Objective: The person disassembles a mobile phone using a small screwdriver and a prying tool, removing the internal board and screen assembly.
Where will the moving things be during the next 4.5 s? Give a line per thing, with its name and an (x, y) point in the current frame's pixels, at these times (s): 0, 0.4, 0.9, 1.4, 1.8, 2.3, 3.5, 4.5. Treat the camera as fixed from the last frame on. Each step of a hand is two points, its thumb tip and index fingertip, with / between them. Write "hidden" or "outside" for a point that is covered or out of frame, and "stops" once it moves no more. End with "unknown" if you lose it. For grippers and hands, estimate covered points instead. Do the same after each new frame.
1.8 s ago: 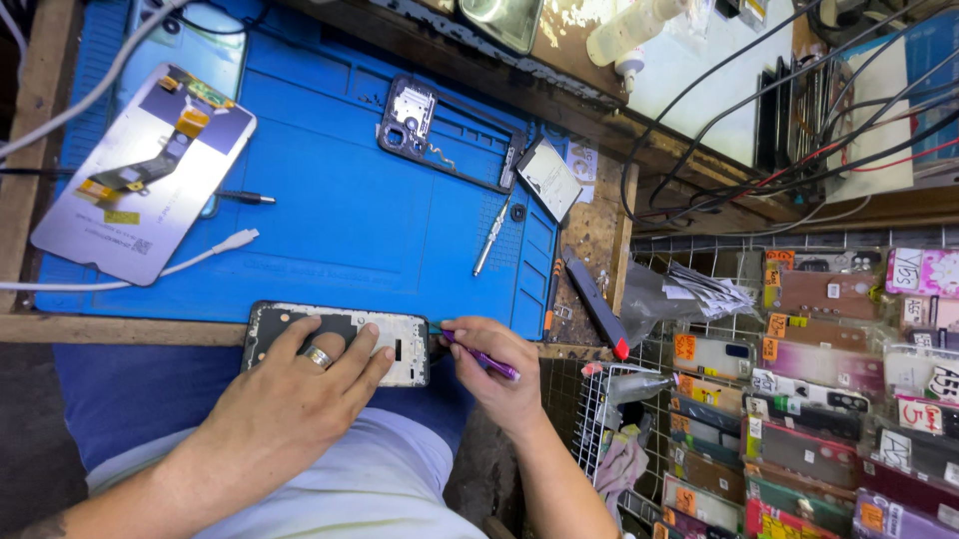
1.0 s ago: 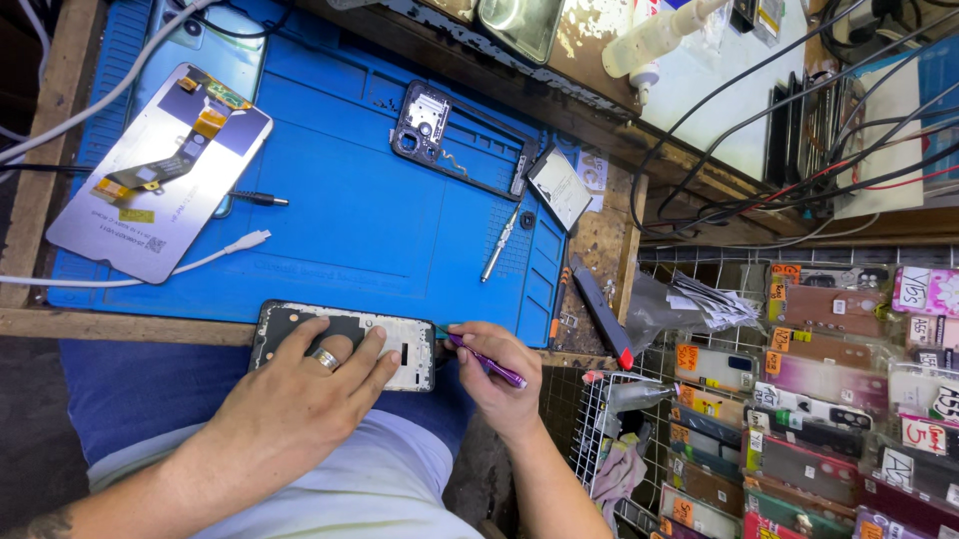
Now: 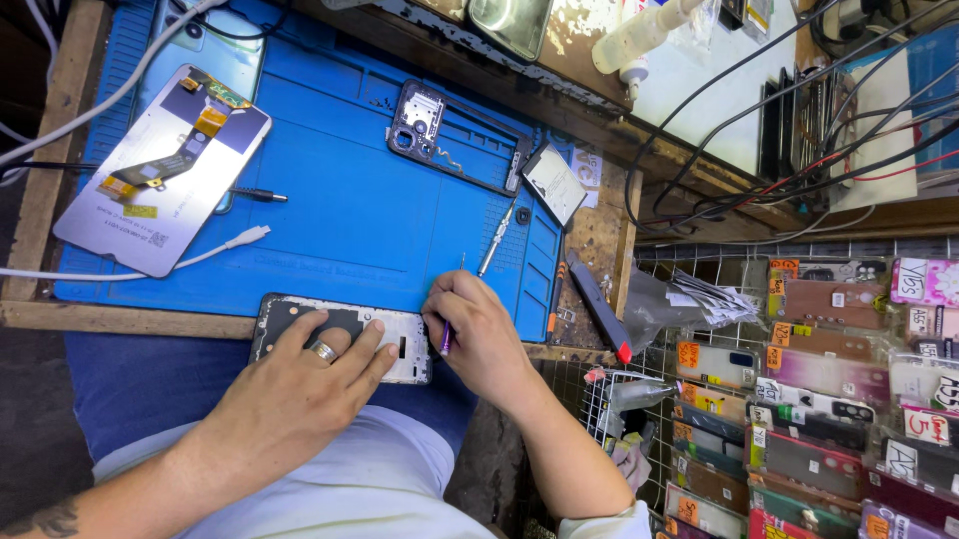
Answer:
purple precision screwdriver: (448, 326) (488, 321) (495, 317) (464, 342) (464, 343) (458, 350) (417, 299) (499, 312)
right hand: (428, 322)/(429, 311) (459, 298)/(469, 295) (481, 301)/(456, 276) (439, 338)/(426, 327) (434, 341)/(422, 328) (428, 348)/(412, 333) (386, 323)/(377, 302) (484, 315)/(467, 293)

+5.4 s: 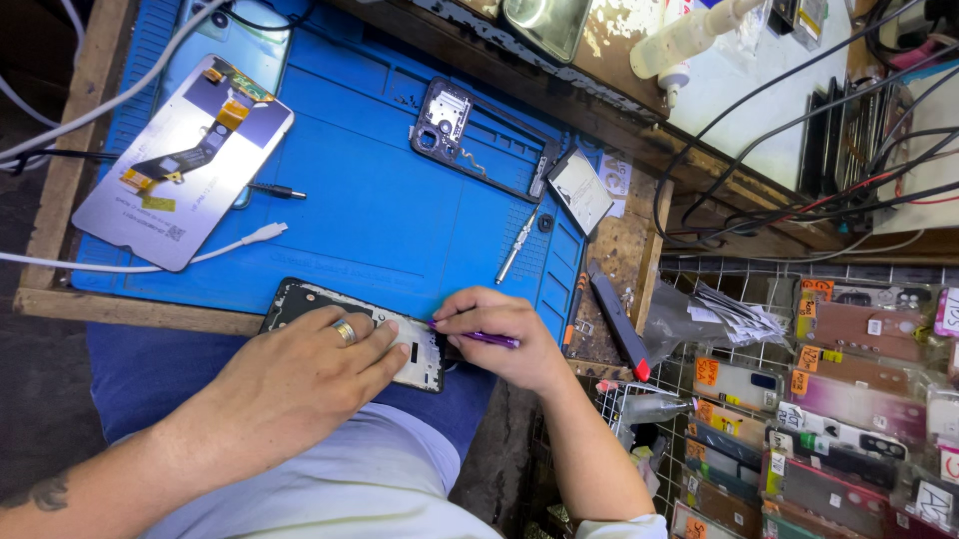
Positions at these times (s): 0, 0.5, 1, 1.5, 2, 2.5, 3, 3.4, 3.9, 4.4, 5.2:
phone chassis with circuit board: (358, 332) (364, 331) (362, 331) (363, 330) (366, 332) (366, 329) (389, 316) (443, 161) (389, 238) (389, 245) (399, 294)
purple precision screwdriver: (477, 335) (486, 332) (471, 329) (475, 303) (428, 306) (432, 290) (550, 286) (554, 305) (522, 351) (505, 329) (483, 317)
left hand: (357, 385)/(395, 344) (362, 386)/(398, 343) (362, 385)/(397, 342) (365, 386)/(398, 341) (366, 393)/(395, 340) (371, 389)/(399, 339) (377, 378)/(407, 324) (455, 221)/(483, 175) (386, 290)/(415, 246) (364, 390)/(366, 350) (336, 323)/(324, 253)
right hand: (459, 344)/(446, 330) (463, 339)/(449, 327) (456, 339)/(443, 325) (446, 316)/(440, 289) (410, 315)/(402, 294) (418, 298)/(410, 282) (530, 282)/(534, 268) (533, 297)/(542, 285) (491, 355)/(501, 340) (485, 325)/(481, 311) (440, 351)/(478, 297)

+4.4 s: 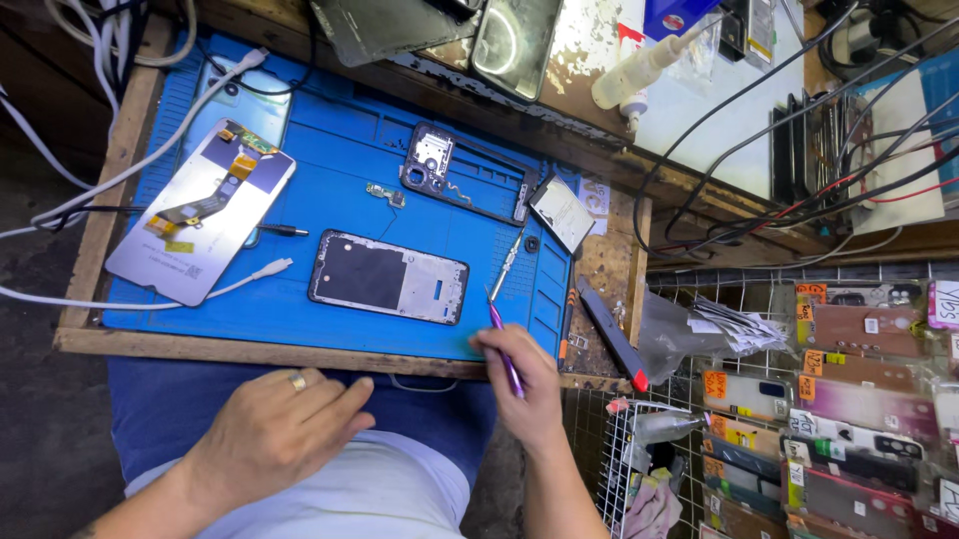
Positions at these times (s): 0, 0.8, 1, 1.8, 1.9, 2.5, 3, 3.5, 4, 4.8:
phone chassis with circuit board: (390, 277) (401, 323) (423, 429) (400, 277) (392, 288) (404, 322) stops
purple precision screwdriver: (505, 350) (481, 338) (534, 443) (512, 308) (500, 324) (467, 358) (450, 360) (452, 359) (448, 352) (447, 348)
left hand: (371, 418)/(371, 379) (341, 353)/(328, 288) (333, 457)/(326, 384) (384, 245)/(388, 199) (383, 248)/(386, 206) (406, 282)/(393, 231) (413, 302)/(406, 248) (413, 306)/(409, 249) stops
right hand: (485, 349)/(480, 334) (442, 374)/(474, 319) (518, 447)/(523, 399) (466, 353)/(521, 289) (471, 347)/(500, 300) (452, 338)/(461, 326) (439, 338)/(446, 318) (441, 337)/(450, 321) (440, 329)/(449, 319) (437, 326)/(447, 315)

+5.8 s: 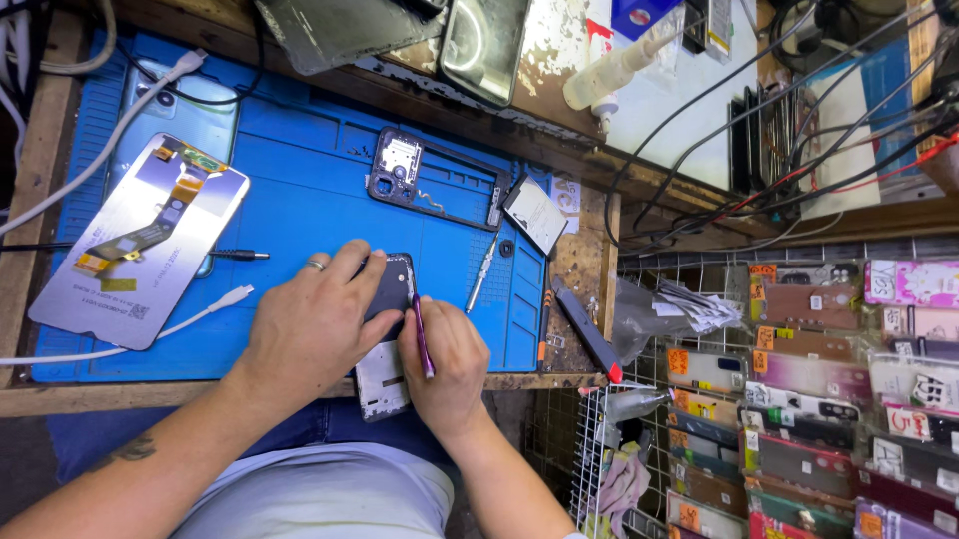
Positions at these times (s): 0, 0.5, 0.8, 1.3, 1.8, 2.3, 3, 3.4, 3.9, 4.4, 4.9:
purple precision screwdriver: (421, 334) (451, 305) (449, 305) (446, 307) (451, 355) (446, 362) (434, 331) (439, 322) (440, 407) (474, 396) (483, 326)
right hand: (409, 314)/(418, 301) (430, 292)/(431, 274) (424, 291)/(426, 271) (425, 285)/(430, 270) (435, 337)/(440, 328) (433, 339)/(439, 330) (421, 310)/(429, 299) (421, 299)/(428, 288) (431, 386)/(438, 363) (461, 371)/(468, 348) (563, 314)/(569, 289)

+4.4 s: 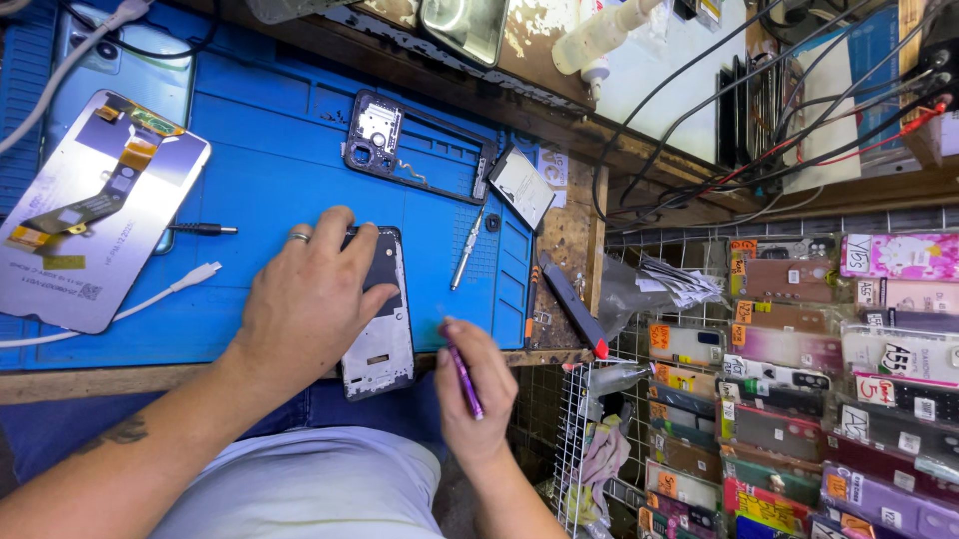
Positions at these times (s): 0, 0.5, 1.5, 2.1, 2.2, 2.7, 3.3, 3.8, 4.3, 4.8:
phone chassis with circuit board: (378, 313) (370, 311) (386, 321) (388, 324) (391, 326) (386, 326) (376, 328) (376, 329) (371, 329) (367, 329)
purple precision screwdriver: (463, 376) (475, 292) stops
gray and red utility knife: (574, 305) (570, 302) (513, 345) (507, 314) (510, 322) (503, 292) (498, 271) (509, 261) (569, 311) (572, 314)
left hand: (390, 300)/(369, 237) (382, 290)/(371, 232) (378, 258)/(382, 243) (388, 263)/(388, 242) (386, 265)/(385, 247) (386, 270)/(386, 248) (389, 278)/(376, 258) (391, 283)/(376, 262) (382, 287)/(378, 249) (382, 286)/(381, 245)
right hand: (446, 350)/(454, 326) (549, 291)/(554, 265) (472, 376)/(427, 342) (462, 339)/(425, 309) (461, 342)/(423, 311) (462, 324)/(419, 290) (439, 288)/(411, 261) (461, 275)/(431, 237) (546, 291)/(549, 264) (394, 309)/(413, 294)

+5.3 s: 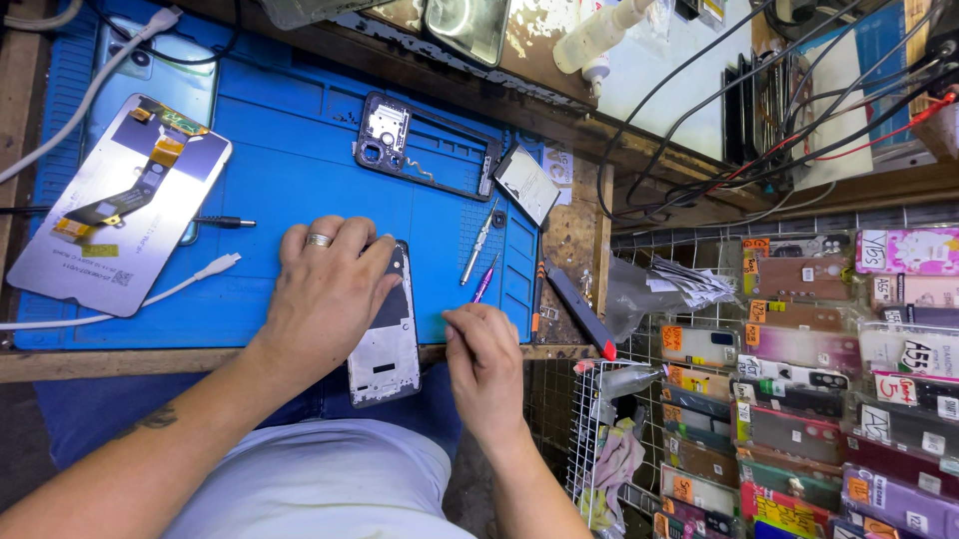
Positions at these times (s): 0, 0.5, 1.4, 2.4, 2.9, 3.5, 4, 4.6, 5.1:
phone chassis with circuit board: (384, 325) (382, 323) (375, 320) (329, 302) (330, 295) (325, 296) (326, 301) stops
left hand: (396, 285)/(393, 244) (395, 282)/(393, 240) (341, 295)/(332, 255) (337, 281)/(358, 243) (340, 283)/(359, 248) (333, 287)/(345, 249) (331, 290)/(341, 251) (338, 300)/(348, 260) (334, 301)/(346, 265)
right hand: (449, 329)/(447, 317) (416, 344)/(423, 347) (404, 336)/(413, 298) (400, 313)/(407, 283) (366, 317)/(378, 269) (393, 302)/(393, 284) (390, 306)/(384, 268) (376, 316)/(373, 262) (375, 337)/(377, 281)

